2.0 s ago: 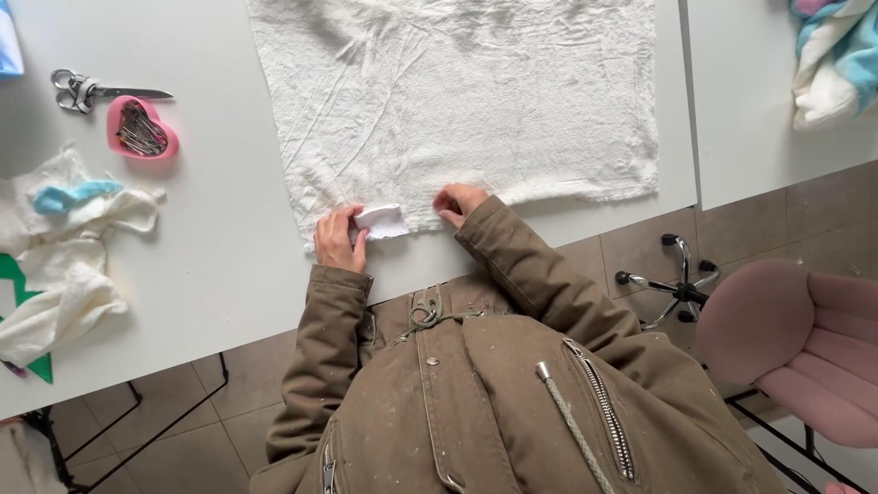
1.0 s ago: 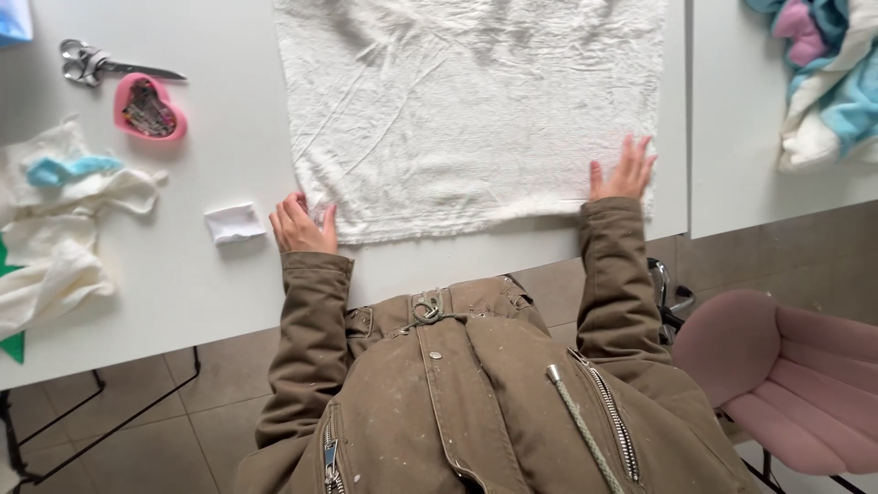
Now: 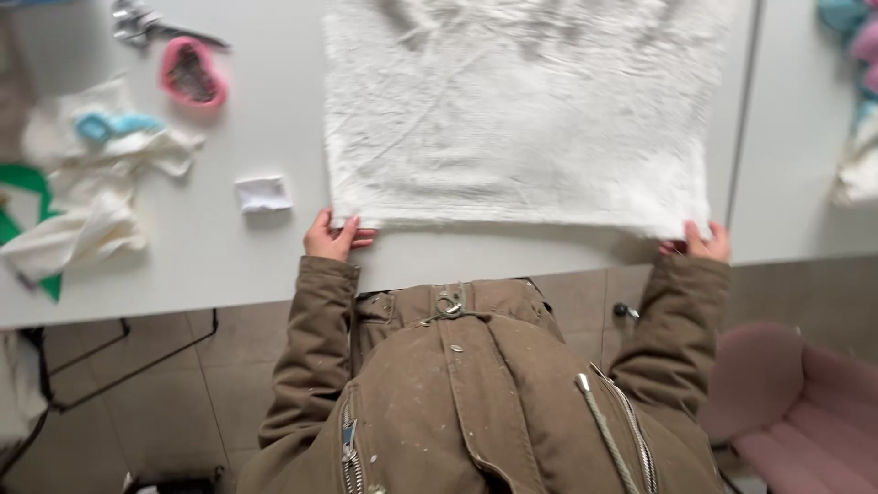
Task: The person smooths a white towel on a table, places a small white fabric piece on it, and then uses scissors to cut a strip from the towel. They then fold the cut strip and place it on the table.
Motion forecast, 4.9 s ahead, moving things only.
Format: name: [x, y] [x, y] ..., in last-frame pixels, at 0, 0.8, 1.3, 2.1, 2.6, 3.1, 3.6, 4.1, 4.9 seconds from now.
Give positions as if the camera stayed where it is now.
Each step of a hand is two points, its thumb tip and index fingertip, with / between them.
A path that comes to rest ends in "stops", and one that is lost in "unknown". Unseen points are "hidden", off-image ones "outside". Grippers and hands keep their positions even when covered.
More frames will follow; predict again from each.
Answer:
white towel: [521, 107] [516, 84] stops
small white fabric piece: [262, 193] [353, 211] [368, 203] [375, 212] [376, 214] [373, 175] [380, 182] [386, 183] [292, 208]
metal scissors: [159, 27] [159, 27] [159, 27] [159, 27] [159, 27] [159, 27] [159, 27] [159, 27] [135, 17]
left hand: [353, 216]/[346, 206] [346, 210]/[325, 201] [361, 202]/[339, 193] [365, 215]/[344, 210] [349, 219]/[369, 201] [361, 186]/[354, 172] [363, 180]/[349, 180] [336, 159]/[335, 148] [209, 28]/[219, 14]
right hand: [690, 222]/[705, 216] [381, 223]/[381, 169] [387, 199]/[387, 176] [390, 196]/[375, 183] [396, 219]/[402, 211] [394, 171]/[400, 150] [392, 177]/[392, 147] [399, 168]/[395, 155] [444, 172]/[443, 156]

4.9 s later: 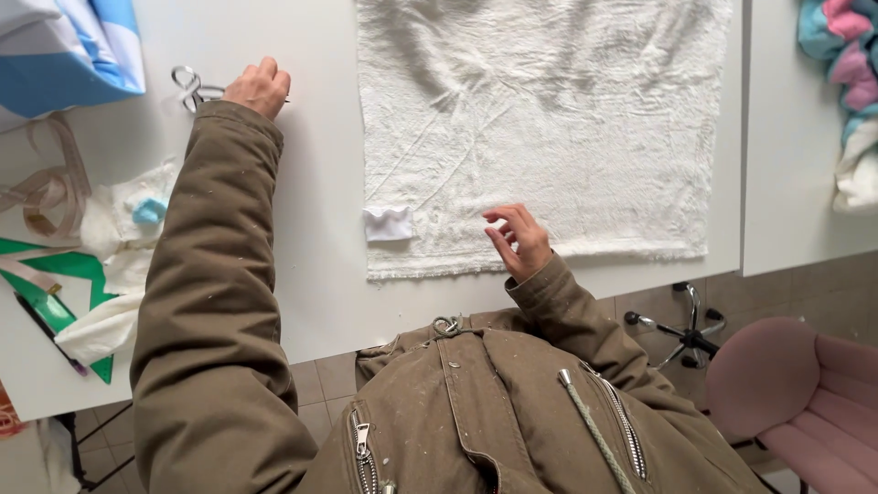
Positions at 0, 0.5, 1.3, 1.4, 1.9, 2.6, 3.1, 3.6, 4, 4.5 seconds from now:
white towel: [542, 121] [542, 121] [542, 121] [542, 121] [542, 121] [462, 141] [447, 119] [445, 60] [416, 18] outside
metal scissors: [213, 92] [581, 303] [741, 350] [765, 351] [724, 338] [569, 209] [534, 226] outside outside outside
left hand: [266, 95]/[277, 83] [483, 278]/[495, 275] [522, 321]/[565, 301] [522, 318]/[556, 295] [623, 378]/[654, 363] [409, 218]/[359, 214] [380, 205]/[340, 192] [468, 186]/[436, 154] [498, 194]/[468, 161] [481, 173]/[452, 137]
right hand: [488, 228]/[488, 214] [496, 281]/[536, 207] [684, 326]/[668, 314] [712, 333]/[698, 320] [711, 300]/[696, 285] [582, 217]/[585, 178] [548, 250]/[544, 193] [549, 21]/outside outside outside

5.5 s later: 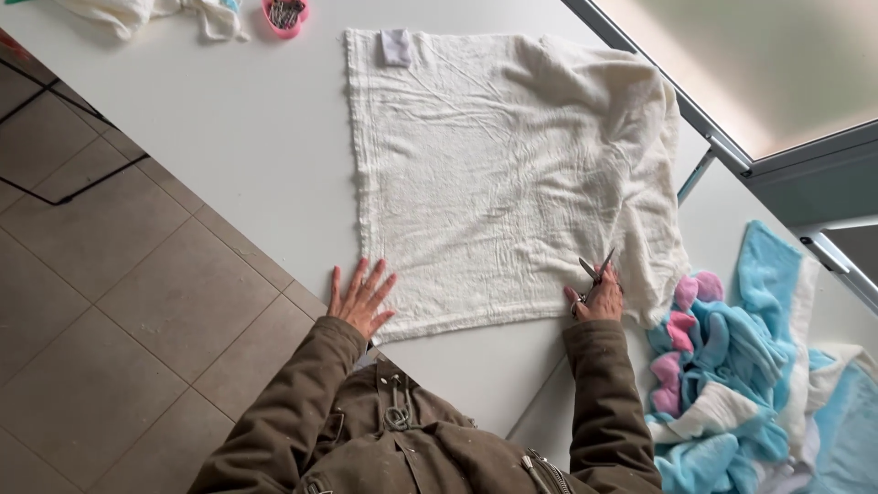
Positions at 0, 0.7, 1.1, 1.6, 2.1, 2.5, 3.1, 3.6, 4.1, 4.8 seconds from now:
white towel: [510, 181] [507, 256] [507, 256] [502, 285] [495, 298] [504, 292] [509, 304] [508, 305] [511, 301] [513, 294]
metal scissors: [597, 279] [457, 391] [446, 393] [442, 395] [443, 397] [445, 402] [446, 404] [448, 403] [449, 390] [449, 386]
left hand: [394, 314]/[395, 275] [425, 373]/[421, 349] [411, 361]/[420, 354] [430, 355]/[435, 365] [432, 360]/[431, 379] [434, 362]/[432, 384] [436, 364]/[431, 380] [438, 368]/[432, 387] stops
right hand: [566, 289]/[601, 263] [452, 417]/[445, 393] [439, 409]/[432, 414] [429, 418]/[434, 427] [430, 416]/[438, 426] [431, 416]/[437, 427] [429, 416]/[436, 432] [431, 420]/[443, 435] [433, 409]/[434, 420] [434, 401]/[447, 420]

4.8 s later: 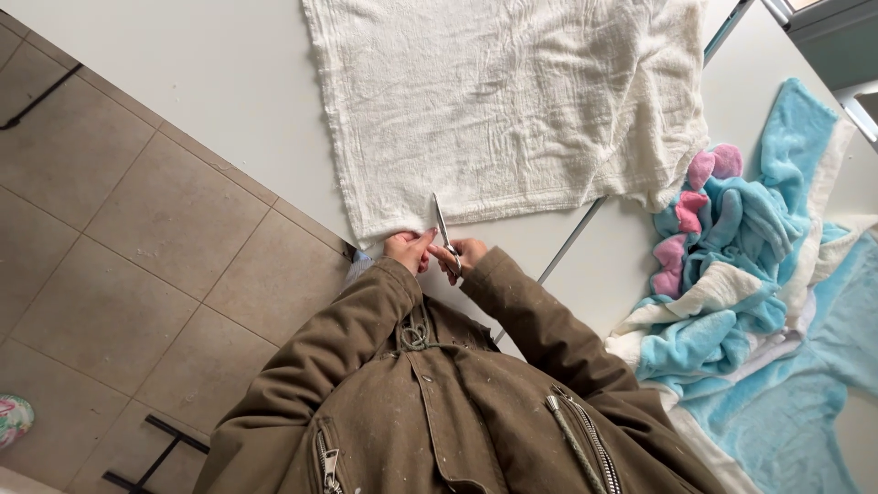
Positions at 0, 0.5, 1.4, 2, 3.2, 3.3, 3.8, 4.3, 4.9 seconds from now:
white towel: [505, 99] [506, 93] [513, 87] [529, 83] [518, 83] stops
metal scissors: [444, 236] [449, 228] [447, 214] [440, 206] [434, 186] [433, 182] [438, 175] [437, 166] [434, 153]
left hand: [433, 227]/[426, 247] [426, 257]/[431, 238] [448, 264]/[453, 222] [443, 265]/[448, 226] [441, 269]/[442, 229] [443, 270]/[445, 229] stops
right hand: [429, 250]/[446, 270] [433, 237]/[450, 263] [430, 230]/[441, 252] [422, 223]/[436, 233] [415, 202]/[432, 218] [413, 197]/[431, 214] [416, 189]/[433, 209] [416, 176]/[434, 200] [412, 164]/[427, 185]

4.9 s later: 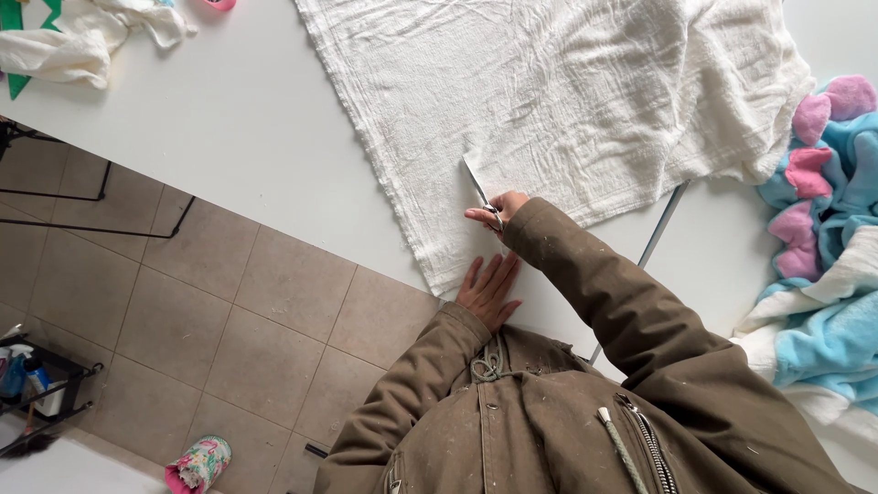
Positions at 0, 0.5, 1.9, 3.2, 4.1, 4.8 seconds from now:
metal scissors: [483, 196] [480, 200] [474, 176] [460, 148] [451, 138] [448, 126]
left hand: [518, 299]/[515, 260] [504, 275]/[503, 240] stops
right hand: [463, 212]/[485, 225] [459, 213]/[484, 228] [452, 191]/[477, 207] [437, 163]/[463, 180] [431, 154]/[458, 173] [424, 140]/[452, 157]

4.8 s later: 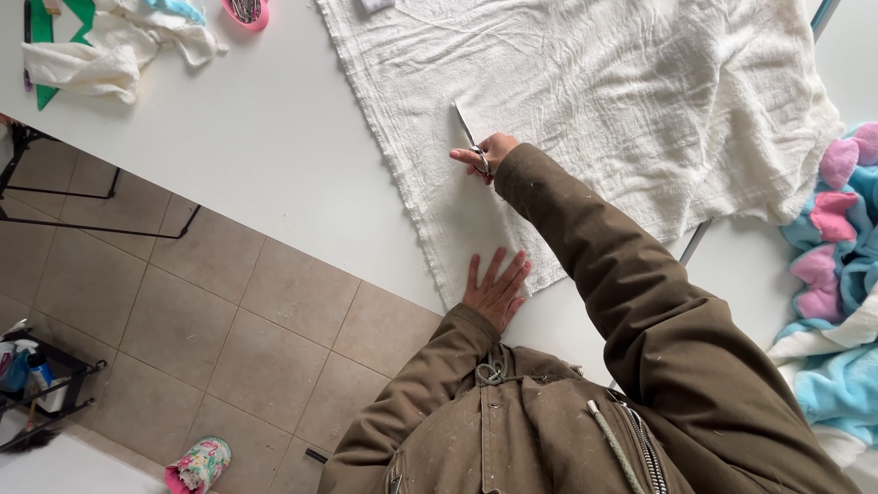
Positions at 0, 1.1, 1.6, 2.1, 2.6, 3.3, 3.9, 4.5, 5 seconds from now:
white towel: [576, 121] [596, 84] [577, 71] [579, 64] [586, 68] [584, 65] [585, 60] [594, 74] [598, 75]
metal scissors: [473, 143] [494, 128] [480, 111] [474, 100] [467, 89] [461, 69] [457, 60] [455, 53] [448, 37]
left hand: [523, 298]/[528, 262] [505, 213]/[529, 179] [495, 217]/[522, 180] [491, 211]/[517, 176] [492, 215]/[519, 182] [492, 220]/[521, 186] [497, 219]/[524, 186] [468, 135]/[485, 97] [477, 139]/[491, 96]
right hand: [449, 156]/[476, 173] [478, 146]/[499, 159] [465, 134]/[485, 148] [459, 125]/[484, 137] [443, 107]/[468, 127] [441, 85]/[461, 108] [436, 82]/[463, 102] [434, 65]/[460, 86] [426, 58]/[452, 76]

